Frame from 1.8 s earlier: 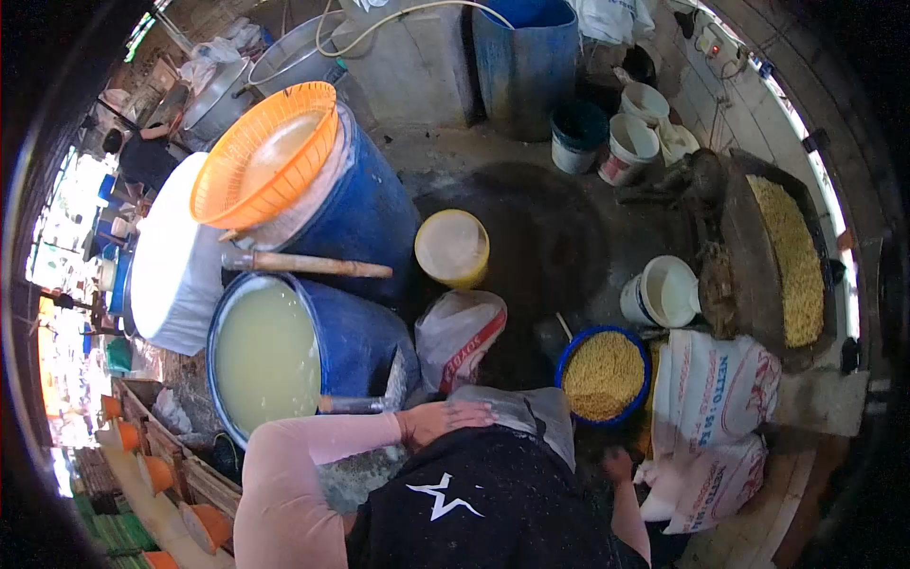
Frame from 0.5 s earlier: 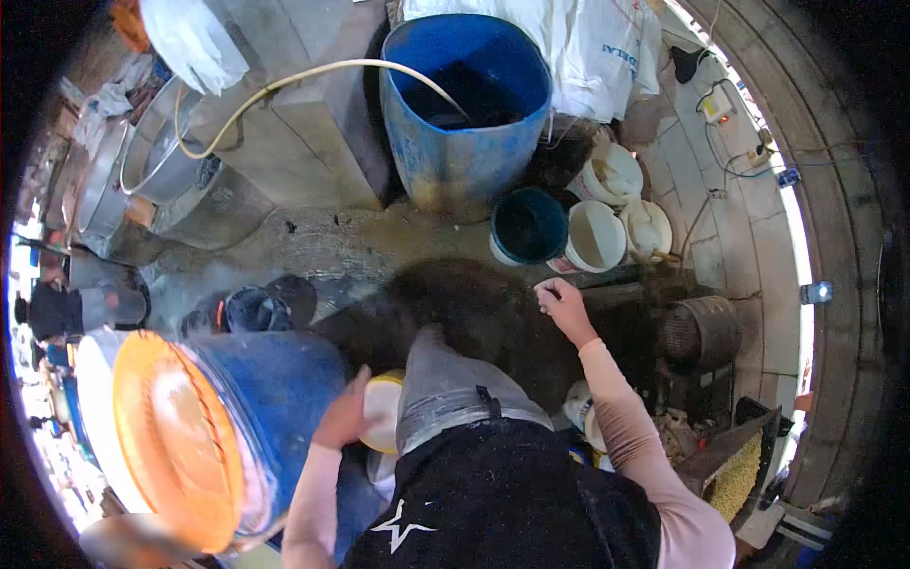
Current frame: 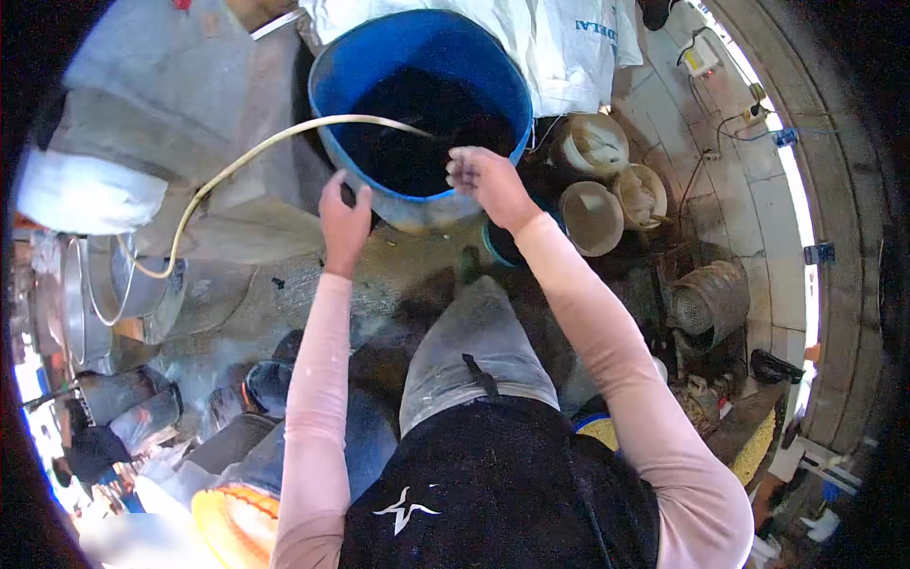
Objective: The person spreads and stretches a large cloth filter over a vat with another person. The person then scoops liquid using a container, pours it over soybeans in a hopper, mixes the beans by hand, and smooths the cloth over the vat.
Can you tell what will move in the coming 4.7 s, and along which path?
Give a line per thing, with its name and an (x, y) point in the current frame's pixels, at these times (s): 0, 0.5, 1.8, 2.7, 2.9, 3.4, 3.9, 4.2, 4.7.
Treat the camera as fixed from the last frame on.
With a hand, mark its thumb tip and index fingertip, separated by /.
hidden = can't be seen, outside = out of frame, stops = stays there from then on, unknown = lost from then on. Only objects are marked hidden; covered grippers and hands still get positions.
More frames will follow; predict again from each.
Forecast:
reddish-brown bucket scoop with orange-wrapped handle: hidden (478, 158) (447, 132) (560, 262) (569, 383) (524, 519) (555, 549) (581, 540) (597, 546)
left hand: (366, 183)/(344, 171) (342, 111)/(328, 138) (348, 119)/(330, 145) (356, 127)/(342, 147) (375, 153)/(364, 166) (531, 306)/(527, 308) (611, 497)/(602, 499) (615, 501)/(607, 505) (618, 500)/(613, 505)
right hand: (468, 149)/(456, 153) (464, 143)/(480, 145) (445, 116)/(446, 125) (563, 233)/(554, 244) (579, 367)/(573, 371) (536, 514)/(532, 514) (560, 549)/(558, 547) (585, 540)/(583, 538) (601, 545)/(599, 543)

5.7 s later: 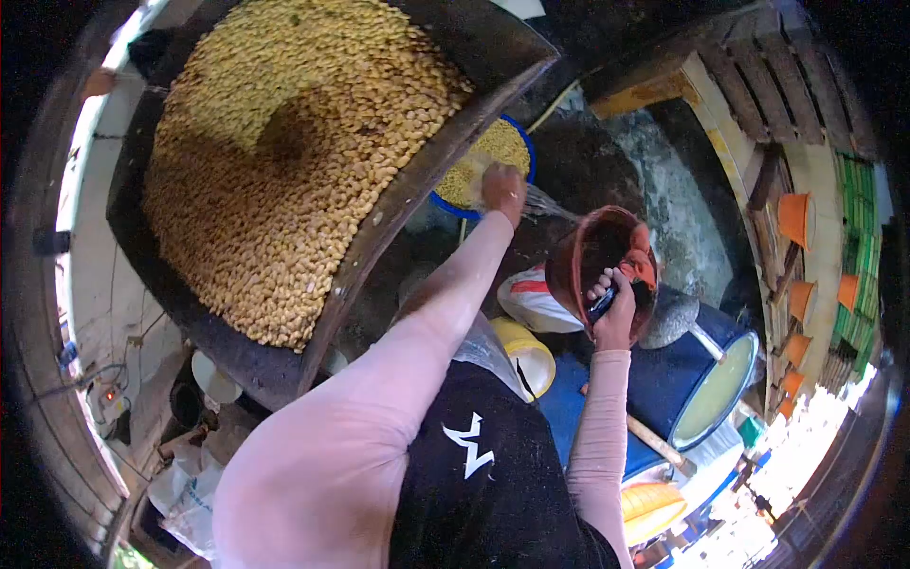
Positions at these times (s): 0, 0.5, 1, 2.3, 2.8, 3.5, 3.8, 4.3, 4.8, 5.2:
reddish-brown bucket scoop with orange-wrapped handle: (604, 273) (590, 287) (591, 319) (579, 360) (581, 357) (578, 354) (579, 356) (579, 362) (580, 360) (578, 348)
left hand: (518, 179)/(502, 172) (460, 482)/(450, 404) (183, 405)/(180, 395) (369, 136)/(362, 116) (340, 135)/(329, 122) (331, 125)/(330, 106) (324, 111)/(337, 94) (295, 19)/(276, 13) (300, 51)/(309, 52) (357, 147)/(348, 130)
right hand: (615, 266)/(610, 268) (589, 279)/(586, 281) (593, 307)/(591, 313) (591, 351)/(586, 354) (590, 347)/(588, 350) (587, 344)/(585, 346) (586, 346)/(584, 348) (587, 352)/(583, 355) (587, 350)/(584, 353) (585, 338)/(581, 340)

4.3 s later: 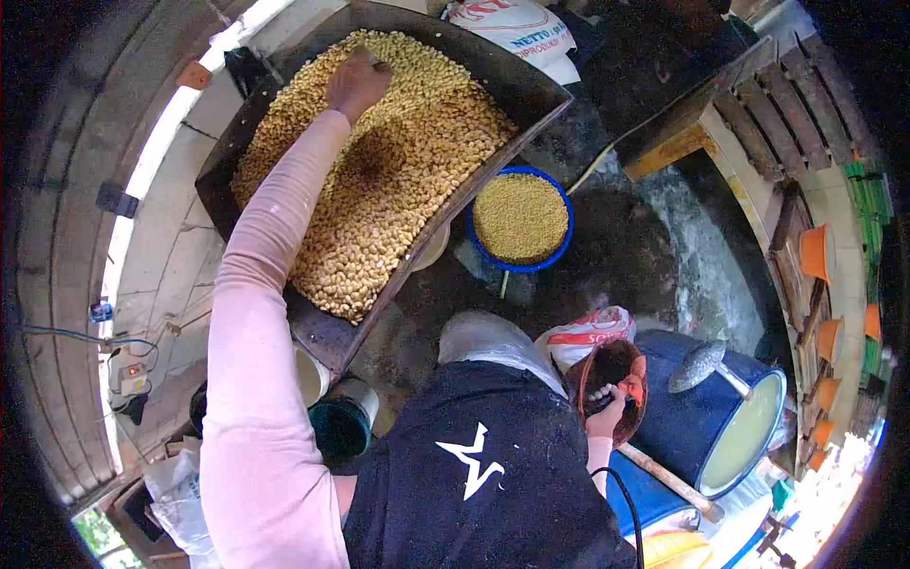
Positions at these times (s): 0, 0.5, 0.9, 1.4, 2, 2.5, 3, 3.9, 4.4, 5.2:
reddish-brown bucket scoop with orange-wrapped handle: (607, 393) (608, 389) (606, 378) (607, 378) (610, 381) (609, 375) (612, 374) (619, 301) (632, 276) (677, 216)
left hand: (385, 65)/(369, 57) (393, 87)/(397, 90) (431, 163)/(424, 151) (419, 159)/(425, 143) (423, 144)/(421, 144) (402, 142)/(411, 146) (413, 153)/(407, 157) (418, 170)/(410, 156) (401, 148)/(394, 151) (343, 151)/(349, 137)
right hand: (614, 382)/(611, 385) (615, 379)/(612, 382) (613, 368)/(609, 370) (612, 369)/(610, 371) (615, 371)/(613, 374) (615, 364)/(611, 365) (617, 364)/(614, 365) (613, 288)/(612, 293) (622, 260)/(622, 264) (650, 205)/(658, 197)

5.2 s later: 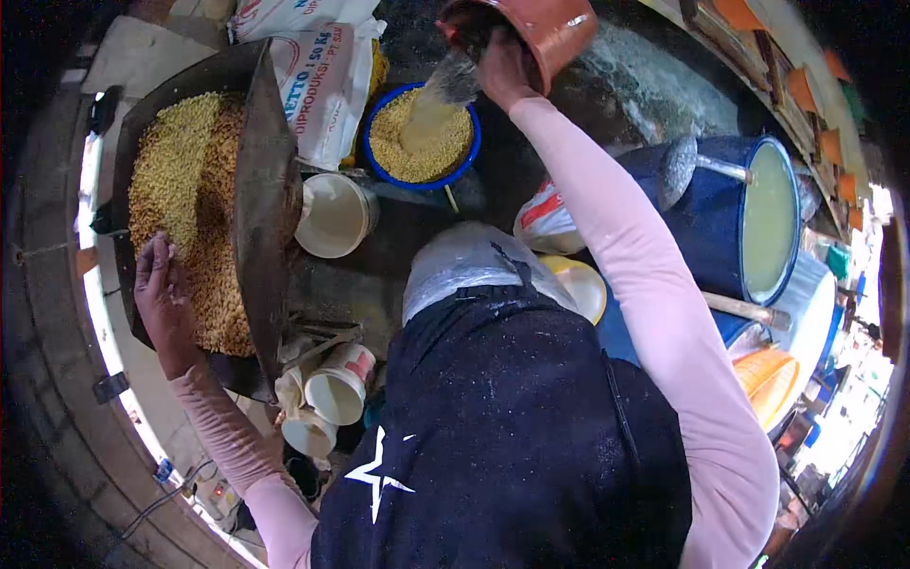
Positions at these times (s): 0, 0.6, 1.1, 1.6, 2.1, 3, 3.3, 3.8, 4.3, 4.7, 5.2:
reddish-brown bucket scoop with orange-wrapped handle: (518, 31) (590, 229) (603, 312) (584, 361) (518, 523) hidden hidden hidden hidden hidden hidden
left hand: (161, 246)/(160, 231) (407, 261)/(409, 253) (409, 180)/(415, 180) (428, 181)/(434, 176) (453, 265)/(450, 262) (451, 327)/(457, 321) (436, 357)/(438, 348) (413, 272)/(414, 274) (459, 163)/(454, 165) stops
right hand: (475, 42)/(484, 29) (584, 214)/(585, 222) (601, 302)/(600, 305) (585, 350)/(584, 353) (523, 526)/(520, 520) (536, 522)/(538, 524) (572, 415)/(578, 407) (534, 294)/(536, 290) (515, 221)/(517, 216) (504, 228)/(505, 222) (505, 229)/(505, 222)

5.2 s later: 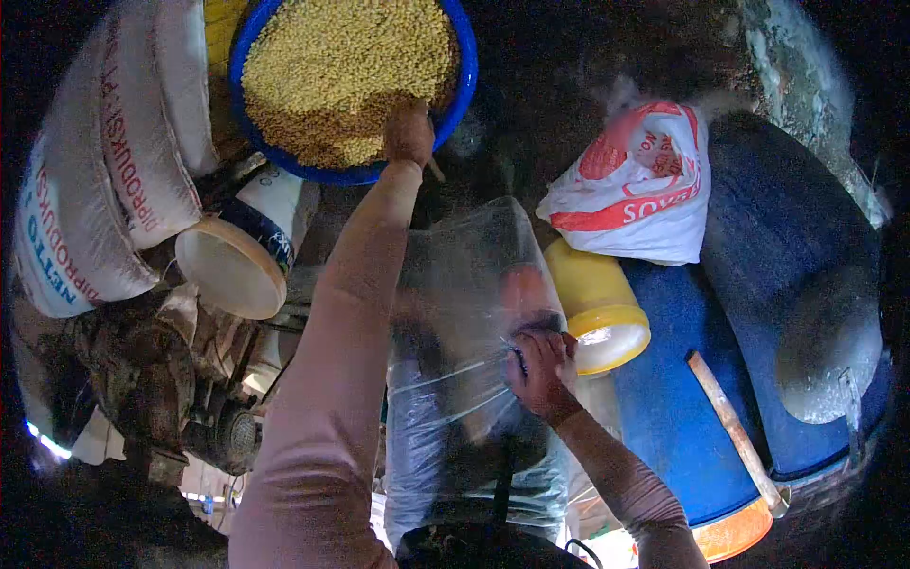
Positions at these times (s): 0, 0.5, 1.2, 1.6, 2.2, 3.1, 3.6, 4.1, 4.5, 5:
left hand: (428, 116)/(419, 106) (507, 110)/(508, 105) (409, 106)/(402, 110) (377, 136)/(379, 129) (376, 250)/(379, 259) (367, 443)/(381, 444) (317, 332)/(318, 322) (503, 441)/(493, 433) (455, 493)/(453, 491) (341, 438)/(336, 428)
right hand: (516, 353)/(518, 337) (506, 351)/(511, 334) (502, 347)/(506, 329) (507, 342)/(512, 325) (510, 345)/(516, 317) (513, 435)/(514, 429) (528, 496)/(524, 484) (483, 474)/(481, 465) (507, 448)/(505, 443) (583, 445)/(585, 438)

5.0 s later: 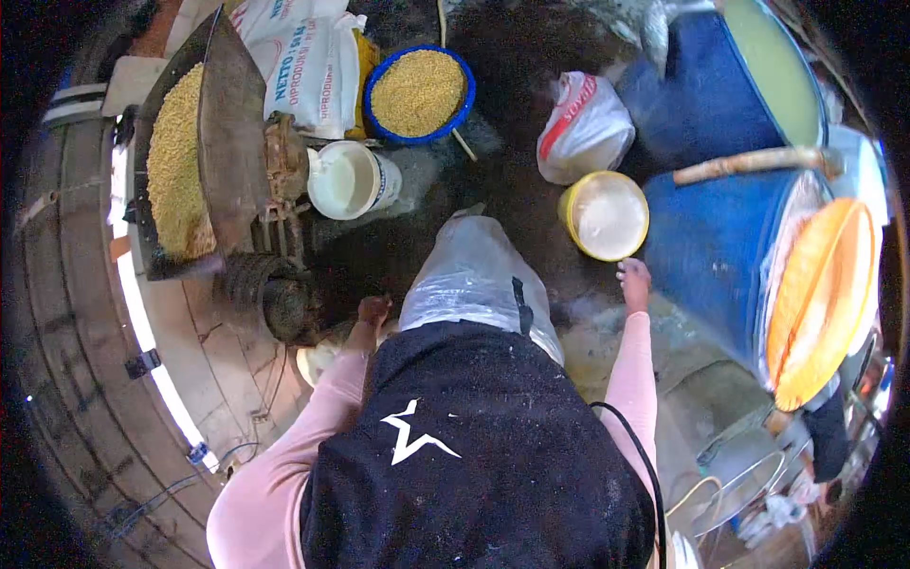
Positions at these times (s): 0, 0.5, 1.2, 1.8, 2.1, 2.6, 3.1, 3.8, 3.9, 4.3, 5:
left hand: (389, 294)/(387, 295) (425, 107)/(423, 105) outside outside outside unknown
right hand: (620, 261)/(620, 256) (568, 167)/(569, 177) outside outside unknown

